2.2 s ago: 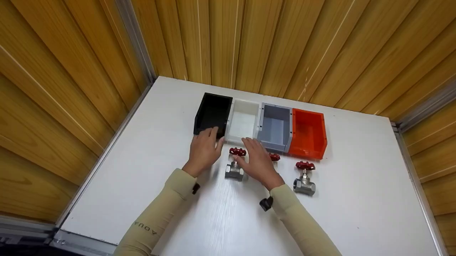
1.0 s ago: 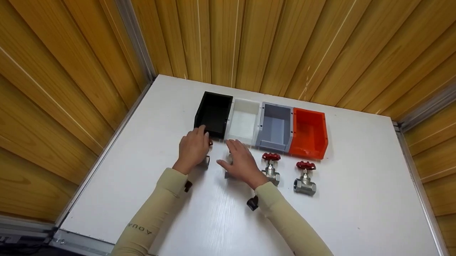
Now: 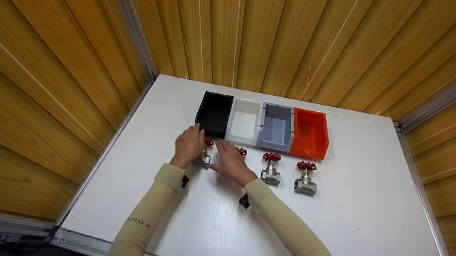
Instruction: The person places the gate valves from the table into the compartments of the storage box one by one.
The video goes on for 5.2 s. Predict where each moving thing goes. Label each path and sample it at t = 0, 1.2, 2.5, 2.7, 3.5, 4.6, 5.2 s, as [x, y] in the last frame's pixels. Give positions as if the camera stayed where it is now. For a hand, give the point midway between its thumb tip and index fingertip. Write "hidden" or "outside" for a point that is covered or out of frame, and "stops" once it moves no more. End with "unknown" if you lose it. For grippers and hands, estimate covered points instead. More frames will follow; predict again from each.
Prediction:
left hand: [205, 130] [200, 128] [200, 125] [200, 124] [201, 123] stops

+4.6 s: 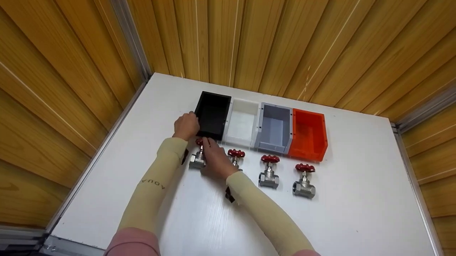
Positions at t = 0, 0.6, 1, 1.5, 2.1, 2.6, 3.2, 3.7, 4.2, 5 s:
metal gate valve with red handwheel: [199, 156] [199, 155] [201, 154] [201, 152] [202, 147] [204, 142] [205, 137] [208, 131] [209, 127] [209, 124]
right hand: [207, 155] [207, 154] [207, 154] [207, 152] [209, 147] [209, 143] [210, 139] [213, 132] [214, 128] [215, 125]

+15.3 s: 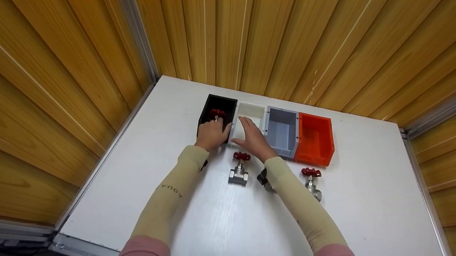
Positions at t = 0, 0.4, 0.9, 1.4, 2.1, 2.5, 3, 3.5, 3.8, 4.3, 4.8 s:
right hand: [239, 130] [241, 135] [243, 139] [243, 147] [243, 162] [245, 169] [245, 171] [246, 171] [247, 170] [247, 167] [249, 163]

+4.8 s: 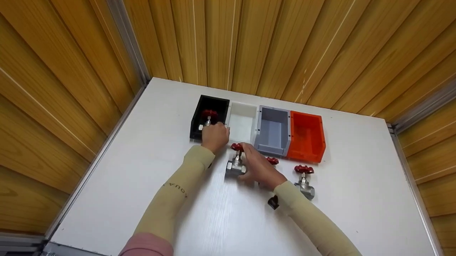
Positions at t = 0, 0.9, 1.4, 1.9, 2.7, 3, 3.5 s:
metal gate valve with red handwheel: [237, 161] [238, 151] [238, 146] [239, 141] [241, 132] [242, 129] [243, 126]
right hand: [243, 162] [244, 153] [245, 148] [245, 144] [246, 134] [246, 132] [249, 128]

